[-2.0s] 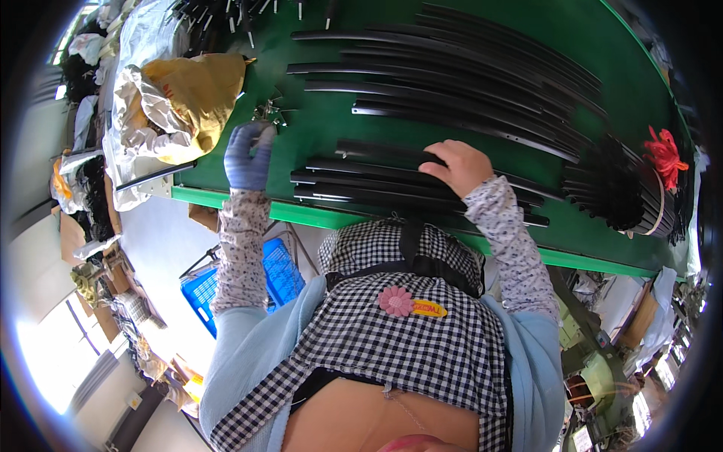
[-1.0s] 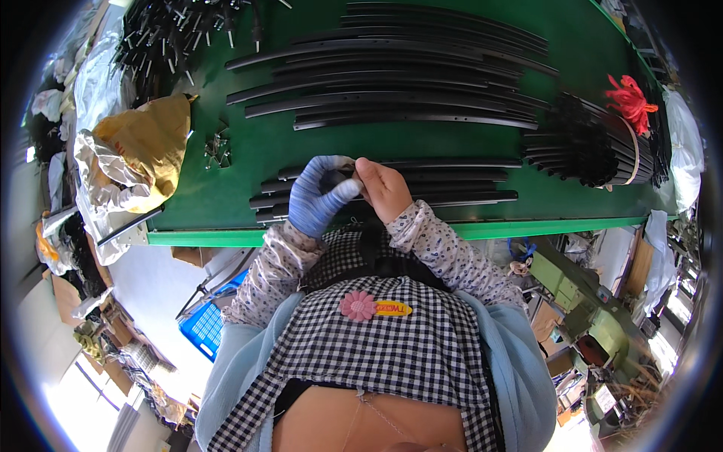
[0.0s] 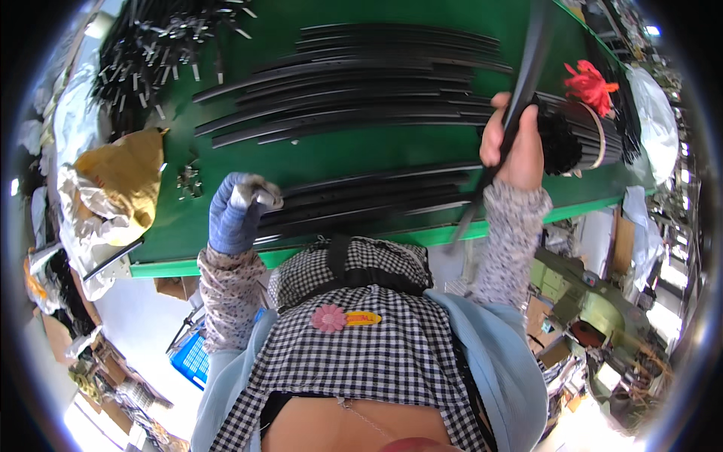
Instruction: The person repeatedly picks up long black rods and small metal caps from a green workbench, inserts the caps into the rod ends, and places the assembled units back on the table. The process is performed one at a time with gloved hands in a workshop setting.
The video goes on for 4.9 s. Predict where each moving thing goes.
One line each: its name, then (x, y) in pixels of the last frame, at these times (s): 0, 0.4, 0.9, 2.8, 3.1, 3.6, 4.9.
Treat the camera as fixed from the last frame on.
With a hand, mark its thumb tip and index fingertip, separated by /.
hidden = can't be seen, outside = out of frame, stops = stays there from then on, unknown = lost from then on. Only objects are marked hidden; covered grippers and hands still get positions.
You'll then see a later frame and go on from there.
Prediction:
long black rod: (514, 119) (345, 190) (336, 220) (343, 204) (346, 198) hidden hidden
small metal spring clip: (271, 198) (227, 171) (243, 202) hidden hidden hidden hidden
small metal spring clip: hidden hidden hidden hidden (189, 186) (233, 196) (314, 198)
left hand: (238, 191)/(255, 181) (193, 181)/(209, 157) (216, 201)/(273, 177) (236, 227)/(237, 219) (206, 195)/(196, 192) (231, 202)/(236, 202) (333, 218)/(314, 185)
right hand: (535, 110)/(493, 98) (411, 204)/(398, 228) (409, 221)/(399, 256) (401, 220)/(397, 201) (366, 203)/(362, 185) (322, 210)/(317, 197) (304, 187)/(307, 163)

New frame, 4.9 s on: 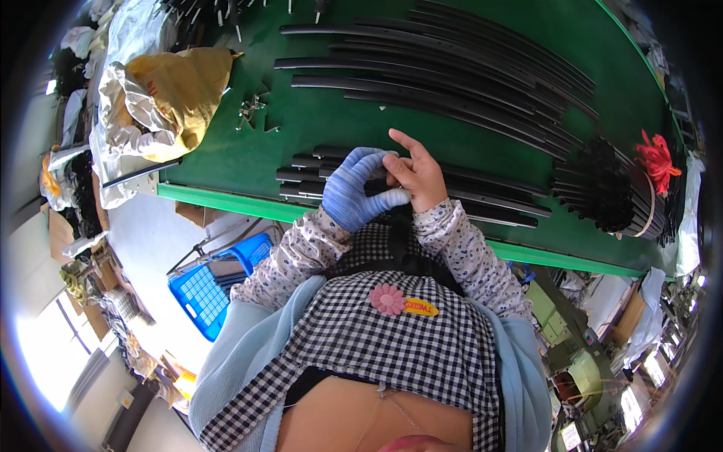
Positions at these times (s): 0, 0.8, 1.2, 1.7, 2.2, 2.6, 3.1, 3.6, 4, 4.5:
long black rod: (423, 93) (398, 81) (504, 155) (641, 246) (148, 183) (97, 125) (127, 66) stops
small metal spring clip: (390, 172) (304, 139) (322, 104) hidden hidden hidden hidden hidden hidden hidden
left hand: (406, 199)/(395, 159) (316, 144)/(301, 128) (340, 119)/(311, 91) (375, 138)/(344, 81) (195, 218)/(185, 201) (133, 151)/(123, 148) (143, 111)/(138, 106) (139, 161)/(147, 170) (133, 165)/(138, 163) (267, 145)/(265, 128)
right hand: (384, 157)/(390, 133) (430, 115)/(444, 92) (496, 162)/(518, 143) (633, 224)/(648, 186) (175, 240)/(159, 188) (189, 204)/(191, 187) (167, 205)/(167, 188) (95, 321)/(85, 320) (157, 231)/(138, 220) (299, 196)/(295, 179)

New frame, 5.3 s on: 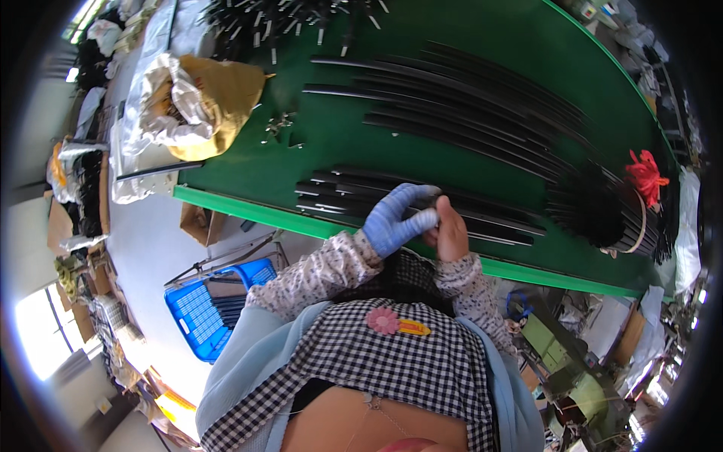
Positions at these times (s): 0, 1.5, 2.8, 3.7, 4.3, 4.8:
long black rod: (465, 142) (432, 204) (438, 225) hidden hidden hidden
long black rod: (474, 136) (474, 136) (474, 136) (480, 134) (537, 89) (502, 190)
small metal spring clip: (435, 207) (330, 185) hidden hidden hidden hidden
small metal spring clip: hidden hidden hidden (365, 165) (349, 170) (383, 182)
left hand: (432, 216)/(434, 190) (320, 200)/(336, 161) (330, 187)/(329, 168) (360, 166)/(362, 154) (326, 169)/(342, 155) (353, 185)/(367, 159)
right hand: (443, 198)/(430, 221) (428, 220)/(443, 194) (427, 239)/(434, 212) (441, 148)/(446, 132) (510, 83)/(522, 79) (604, 194)/(589, 187)

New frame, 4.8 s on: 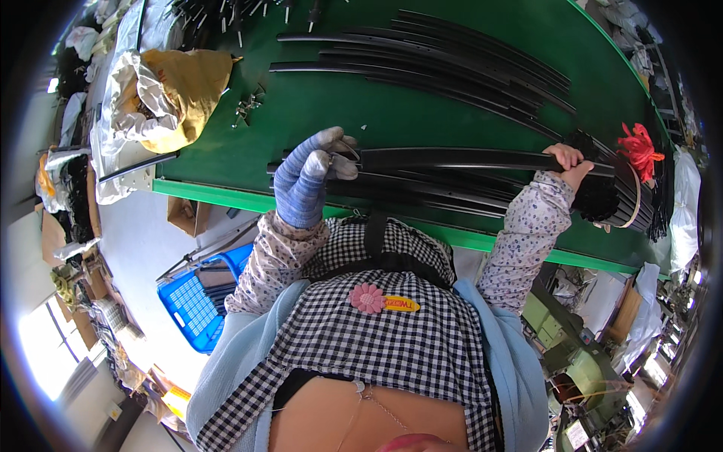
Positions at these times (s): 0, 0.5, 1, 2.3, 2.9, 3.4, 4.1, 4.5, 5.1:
long black rod: (486, 159) (469, 182) (449, 190) (419, 152) (421, 146) stops
long black rod: (398, 72) (398, 72) (398, 72) (398, 72) (398, 72) (398, 72) (398, 72) (390, 75) (398, 144)
small metal spring clip: hidden hidden hidden hidden (246, 110) (326, 123) (364, 135) (316, 138) (265, 119)
left hand: (316, 160)/(333, 132) (332, 201)/(354, 166) (336, 196)/(377, 171) (301, 140)/(306, 143) (256, 112)/(246, 109) (311, 133)/(320, 131) (342, 131)/(357, 134) (292, 124)/(310, 129) (255, 133)/(258, 120)
right hand: (596, 164)/(580, 156) (570, 171)/(557, 169) (553, 180)/(539, 178) (495, 169)/(481, 182) (425, 156)/(428, 144) (375, 139)/(367, 136) (368, 140)/(372, 129) (362, 86)/(364, 67) (416, 155)/(420, 132)

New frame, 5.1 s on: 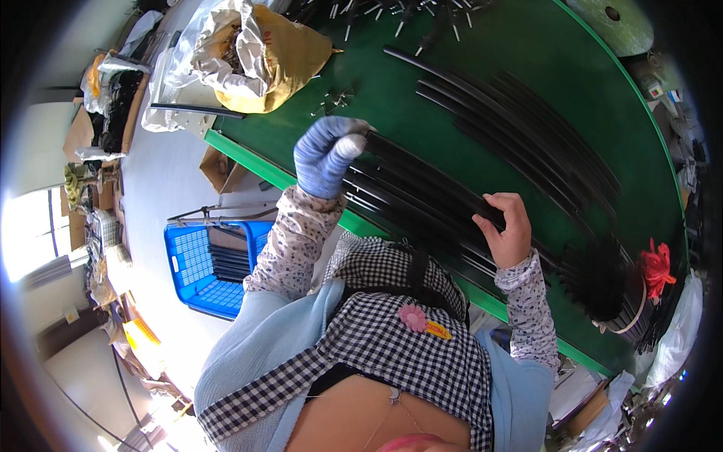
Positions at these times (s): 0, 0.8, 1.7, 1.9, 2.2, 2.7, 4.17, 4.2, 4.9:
long black rod: (469, 201) (448, 251) (454, 213) hidden hidden hidden hidden hidden hidden
long black rod: hidden hidden (537, 179) (537, 179) (537, 179) (537, 179) (611, 234) (588, 229) (464, 251)
small metal spring clip: hidden hidden hidden (325, 103) (355, 125) (450, 195) (419, 141) (420, 130) hidden
left hand: (356, 142)/(358, 128) (382, 184)/(428, 200) (327, 118)/(319, 102) (326, 108)/(320, 101) (356, 129)/(357, 126) (441, 197)/(448, 187) (388, 137)/(411, 122) (387, 132)/(410, 112) (410, 192)/(462, 202)
right hand: (478, 215)/(490, 198) (457, 287)/(474, 269) (458, 219)/(465, 205) (446, 216)/(456, 204) (423, 211)/(424, 200) (454, 206)/(461, 195) (609, 248)/(592, 226) (587, 253)/(567, 231) (479, 295)/(475, 272)

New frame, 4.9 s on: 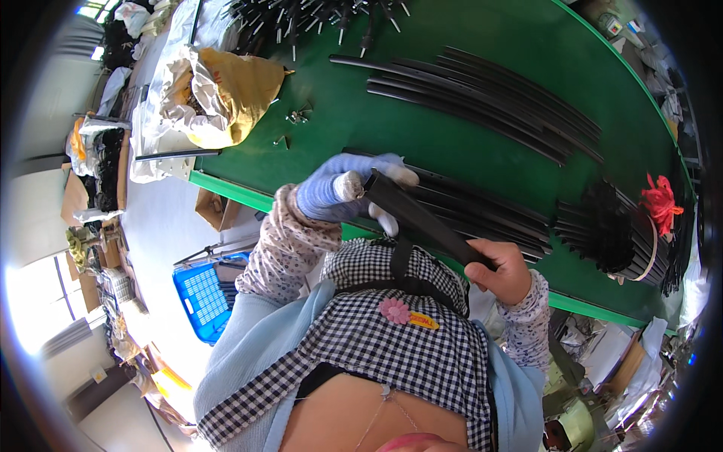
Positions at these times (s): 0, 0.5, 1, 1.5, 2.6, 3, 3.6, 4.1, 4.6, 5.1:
long black rod: (435, 229) (432, 232) (433, 254) (432, 263) (441, 205) hidden hidden hidden hidden hidden
long black rod: (474, 115) (474, 115) (474, 115) (474, 115) (474, 115) (474, 115) (474, 115) (468, 132) (510, 105) (525, 201)
small metal spring clip: (281, 141) (281, 141) (281, 141) (281, 141) (292, 143) (394, 197) (374, 163) (354, 165) (324, 141) (397, 179)
left hand: (345, 181)/(411, 180) (362, 173)/(402, 180) (378, 233)/(383, 217) (374, 257)/(365, 230) (299, 147)/(290, 145) (390, 206)/(390, 190) (357, 158)/(365, 157) (340, 155)/(350, 154) (307, 141)/(314, 131) (373, 186)/(381, 161)
right hand: (464, 271)/(458, 250) (461, 266)/(452, 253) (463, 282)/(444, 280) (467, 284)/(441, 284) (417, 203)/(418, 181) (396, 207)/(396, 202) (381, 177)/(386, 169) (439, 133)/(456, 120) (493, 110)/(507, 100) (607, 202)/(597, 209)

